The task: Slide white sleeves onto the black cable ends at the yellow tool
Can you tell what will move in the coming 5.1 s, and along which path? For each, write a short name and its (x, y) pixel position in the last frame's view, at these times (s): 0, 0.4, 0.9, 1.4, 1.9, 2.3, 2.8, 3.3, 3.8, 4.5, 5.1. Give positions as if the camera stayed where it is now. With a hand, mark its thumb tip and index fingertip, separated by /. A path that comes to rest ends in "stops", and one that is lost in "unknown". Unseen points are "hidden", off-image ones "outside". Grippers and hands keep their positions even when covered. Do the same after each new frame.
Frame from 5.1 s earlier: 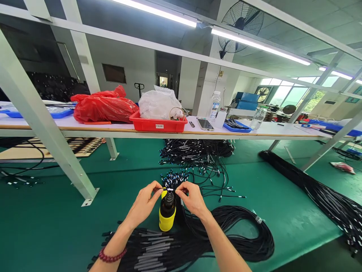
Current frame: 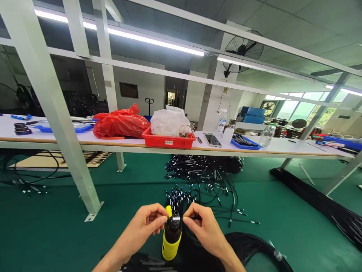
black cable with white sleeve: (176, 219) (178, 212) (179, 211) (180, 210) (180, 211) (180, 211) (180, 210) (179, 216) hidden hidden hidden
left hand: (171, 216)/(169, 221) (173, 209)/(172, 214) (175, 211)/(174, 215) (174, 210)/(175, 213) (175, 208)/(174, 215) (174, 211)/(174, 213) (173, 211)/(175, 213) (170, 211)/(169, 209) (136, 256)/(132, 258) outside outside
right hand: (185, 218)/(186, 225) (186, 211)/(186, 216) (187, 209)/(186, 214) (186, 209)/(186, 212) (187, 208)/(188, 214) (186, 209)/(187, 213) (186, 208)/(187, 213) (184, 213)/(189, 221) (210, 214)/(212, 213) (193, 270)/(191, 267) outside

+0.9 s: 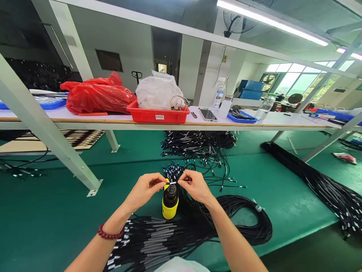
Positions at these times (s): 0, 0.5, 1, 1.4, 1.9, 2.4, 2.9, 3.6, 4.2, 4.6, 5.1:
black cable with white sleeve: hidden hidden hidden hidden hidden hidden hidden hidden (155, 230) (159, 220) (175, 196)
left hand: (168, 183)/(168, 187) (168, 183)/(169, 185) (168, 181)/(168, 187) (167, 183)/(168, 185) (167, 183)/(169, 185) (163, 183)/(162, 182) (136, 220)/(133, 222) (128, 242)/(126, 240) (110, 255)/(108, 261) (153, 231)/(153, 242) (157, 200)/(157, 209)
right hand: (180, 181)/(180, 185) (180, 181)/(179, 183) (180, 180)/(181, 185) (180, 181)/(180, 184) (180, 180)/(180, 184) (177, 185)/(182, 191) (203, 184)/(205, 183) (188, 226)/(186, 224) (182, 234)/(179, 233) (166, 230)/(157, 223) (182, 192)/(186, 200)

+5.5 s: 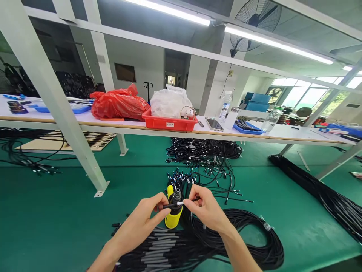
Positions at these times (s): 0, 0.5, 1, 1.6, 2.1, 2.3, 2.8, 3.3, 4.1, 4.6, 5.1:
black cable with white sleeve: (180, 203) (179, 207) (180, 197) (180, 189) stops
left hand: (170, 206)/(165, 214) (169, 210)/(165, 219) (172, 197)/(165, 211) (173, 184)/(169, 198) (174, 187)/(174, 190) (173, 187)/(175, 188) (172, 187)/(174, 188) (171, 188)/(174, 188) (172, 182)/(168, 194) (173, 186)/(170, 190) (172, 185)/(171, 187)
right hand: (184, 201)/(192, 205) (184, 205)/(188, 209) (186, 196)/(190, 199) (185, 188)/(188, 192) (184, 188)/(186, 191) (184, 188)/(185, 191) (185, 187)/(185, 190) (185, 187)/(184, 190) (184, 187)/(184, 192) stops

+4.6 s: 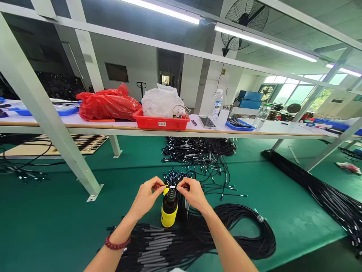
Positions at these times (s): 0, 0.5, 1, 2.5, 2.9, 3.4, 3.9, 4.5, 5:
left hand: (166, 185)/(164, 189) (166, 184)/(165, 187) (165, 183)/(162, 194) (165, 183)/(160, 197) (166, 183)/(162, 196) (166, 184)/(162, 195) (166, 184)/(162, 196) (165, 184)/(165, 190) (166, 186)/(169, 187)

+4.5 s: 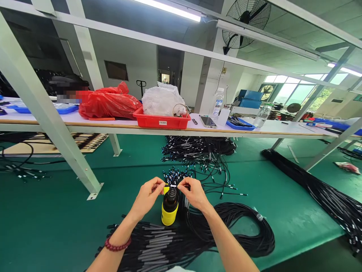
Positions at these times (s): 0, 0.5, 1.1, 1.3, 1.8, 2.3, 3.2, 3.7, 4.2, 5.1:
black cable with white sleeve: (173, 186) (174, 186) (174, 186) (174, 186) (173, 187) (173, 207) (164, 233) (168, 233) (171, 231) (171, 232)
left hand: (166, 183)/(165, 189) (167, 185)/(169, 185) (166, 184)/(168, 186) (167, 183)/(165, 193) (167, 185)/(164, 192) (163, 204)/(162, 217) (151, 228)/(148, 251) (155, 228)/(153, 249) (157, 233)/(160, 239) (156, 234)/(158, 244)
right hand: (179, 186)/(178, 190) (180, 185)/(178, 190) (180, 184)/(179, 189) (180, 183)/(179, 192) (179, 185)/(179, 193) (181, 204)/(182, 212) (173, 231)/(173, 243) (176, 230)/(176, 243) (180, 231)/(180, 239) (180, 228)/(178, 244)

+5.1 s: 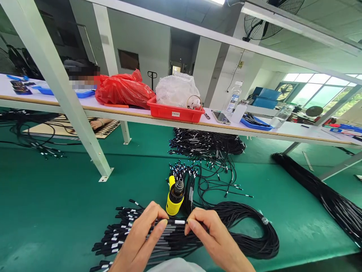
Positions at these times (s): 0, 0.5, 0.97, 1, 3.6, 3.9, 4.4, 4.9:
black cable with white sleeve: hidden hidden hidden hidden hidden hidden (182, 213) (188, 185)
right hand: (190, 220)/(186, 235) (188, 221)/(186, 233) (189, 223)/(186, 228) (190, 222)/(186, 229) (178, 230)/(172, 229) (183, 232)/(178, 231) (187, 212)/(185, 214) (195, 183)/(197, 189)

